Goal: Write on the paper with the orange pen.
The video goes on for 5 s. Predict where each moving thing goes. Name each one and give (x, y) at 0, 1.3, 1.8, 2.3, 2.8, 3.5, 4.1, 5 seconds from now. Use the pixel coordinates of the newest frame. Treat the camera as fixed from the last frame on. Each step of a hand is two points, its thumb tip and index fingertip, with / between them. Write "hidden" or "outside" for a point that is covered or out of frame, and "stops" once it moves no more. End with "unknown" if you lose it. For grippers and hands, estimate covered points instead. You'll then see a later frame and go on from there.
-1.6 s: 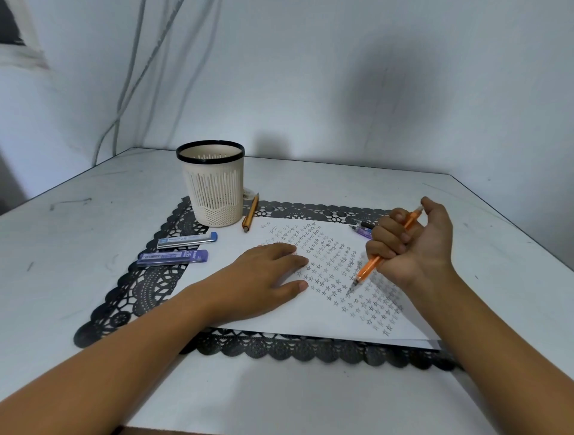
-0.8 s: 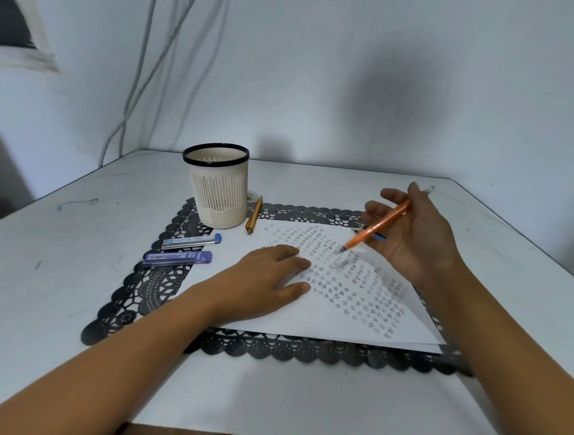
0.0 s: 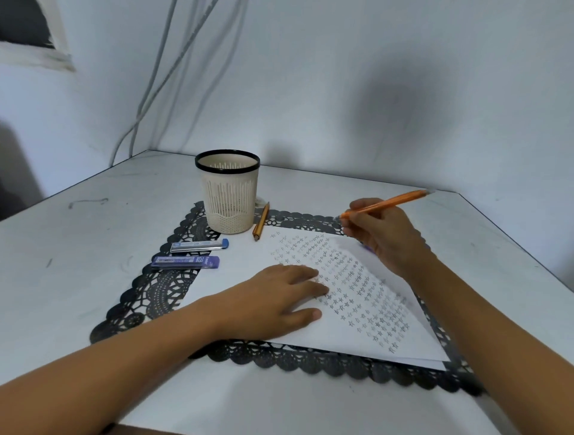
orange mechanical pen: (386, 204) (366, 215) (367, 214) (374, 212) (368, 214) (370, 213) (374, 211) (370, 220)
left hand: (322, 309)/(334, 281) (321, 308)/(337, 279) (322, 308)/(336, 280) (325, 308)/(336, 281) (324, 307)/(337, 281) (328, 309)/(337, 281) (321, 309)/(336, 283) (321, 295)/(331, 275)
right hand: (350, 212)/(347, 207) (339, 226)/(340, 228) (341, 224)/(339, 227) (345, 223)/(345, 226) (342, 225)/(341, 228) (344, 224)/(343, 227) (351, 221)/(348, 225) (372, 197)/(356, 199)

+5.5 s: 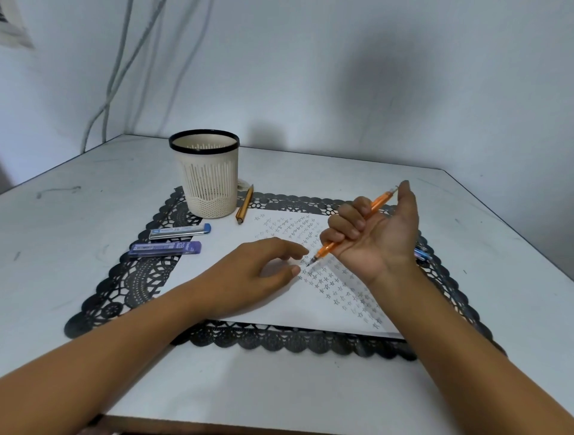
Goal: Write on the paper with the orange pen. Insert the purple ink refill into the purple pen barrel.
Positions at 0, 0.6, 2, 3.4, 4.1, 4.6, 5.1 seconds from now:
orange mechanical pen: (352, 225) (347, 231) (303, 232) (259, 205) stops
purple mechanical pen: (390, 242) (390, 242) (390, 242) (390, 242) (390, 242) (365, 227) (363, 231)
left hand: (300, 266)/(312, 252) (308, 270)/(315, 260) (280, 226)/(287, 220) (264, 229)/(263, 215) (267, 234)/(269, 230) (273, 241)/(276, 238) (273, 244)/(276, 241)
right hand: (400, 181)/(369, 214) (386, 188)/(365, 220) (282, 227)/(278, 225) (257, 219)/(253, 215) (277, 214)/(270, 210) (372, 234)/(371, 230) (370, 230)/(371, 227)

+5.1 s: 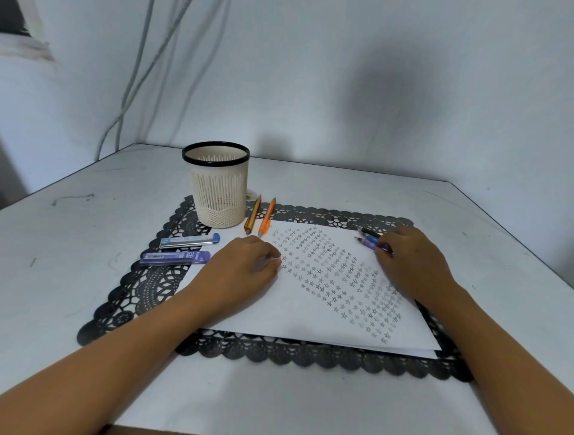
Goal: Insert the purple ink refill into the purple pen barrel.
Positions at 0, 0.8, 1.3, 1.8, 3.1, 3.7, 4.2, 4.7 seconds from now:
purple mechanical pen: (372, 246) (300, 267) (311, 245) (308, 241) stops
left hand: (281, 256)/(284, 252) (301, 271)/(309, 255) (282, 248)/(288, 240) (278, 244)/(283, 235) stops
right hand: (378, 242)/(378, 239) (306, 263)/(306, 263) (338, 240)/(335, 234) (352, 237)/(347, 228) (356, 233)/(351, 228) (357, 238)/(352, 236) (358, 235)/(352, 226) (359, 233)/(352, 228)

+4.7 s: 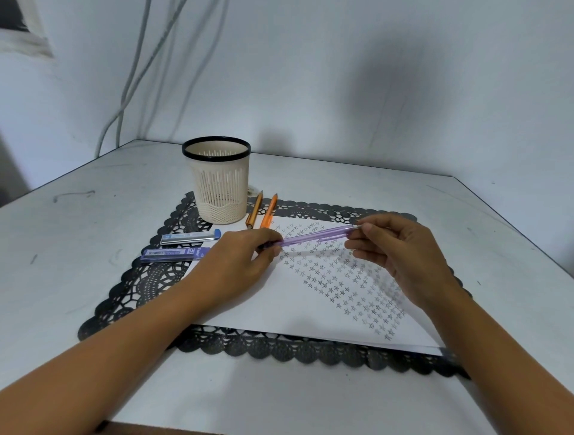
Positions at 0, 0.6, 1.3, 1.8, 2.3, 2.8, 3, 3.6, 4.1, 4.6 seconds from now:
purple mechanical pen: (309, 237) (308, 269) stops
clear lead case with blue cap: (191, 237) (191, 237) (191, 237) (204, 237) (195, 235) (277, 235) (307, 241) (318, 241) (310, 236) (308, 251)
small pen end cap: (357, 228) (353, 247) (350, 259) stops
left hand: (280, 242)/(285, 233) (285, 260)/(291, 249) (289, 256)/(290, 250) (209, 226)/(215, 219) (198, 234)/(197, 233) (278, 237)/(281, 229) (308, 245)/(310, 234) (318, 246)/(321, 230) (305, 237)/(310, 228) (279, 247)/(307, 232)
right hand: (363, 229)/(355, 223) (354, 242)/(349, 239) (355, 249)/(351, 243) (357, 246)/(354, 239) (355, 247)/(352, 244) (348, 235)/(340, 230) (346, 233)/(333, 231) (345, 235)/(337, 235) (333, 247)/(325, 251) (323, 268)/(313, 273)

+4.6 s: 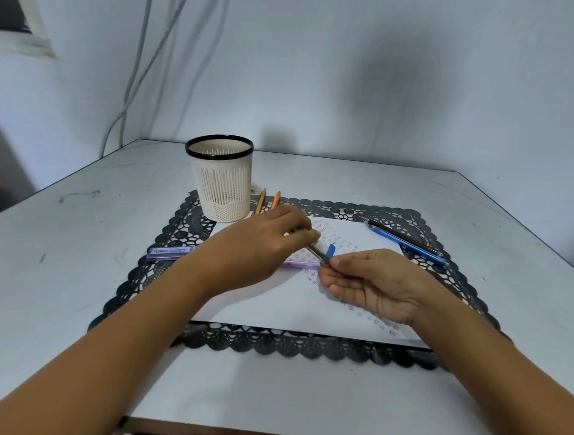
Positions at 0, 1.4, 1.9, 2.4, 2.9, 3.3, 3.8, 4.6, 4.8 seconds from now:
clear lead case with blue cap: (312, 248) (310, 247) (309, 247) (312, 248) (309, 245) (311, 248) (312, 248) (302, 239) (302, 241)
left hand: (283, 245)/(310, 229) (305, 255)/(308, 238) (305, 255)/(308, 237) (310, 256)/(311, 242) (304, 254)/(307, 238) (310, 256)/(311, 242) (309, 256)/(310, 242) (296, 244)/(300, 228) (297, 245)/(300, 228)
right hand: (327, 265)/(317, 270) (345, 245)/(341, 250) (351, 242)/(345, 248) (351, 240)/(351, 257) (348, 244)/(345, 249) (347, 246)/(346, 250) (353, 241)/(350, 248) (374, 248)/(373, 265) (372, 251)/(369, 268)

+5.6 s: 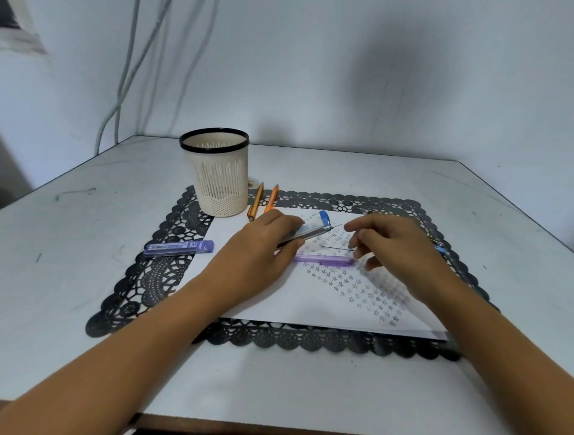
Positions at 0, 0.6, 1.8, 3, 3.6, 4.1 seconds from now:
clear lead case with blue cap: (305, 231) (321, 234) (333, 253) (218, 211) (190, 229) hidden
left hand: (302, 240)/(302, 223) (315, 235)/(326, 234) (328, 257)/(340, 254) (215, 218)/(220, 198) (187, 232)/(193, 226) (217, 232)/(222, 226)
right hand: (358, 231)/(343, 227) (343, 221)/(325, 207) (357, 227)/(320, 217) (373, 224)/(364, 221) (370, 224)/(360, 224) (360, 233)/(354, 228)

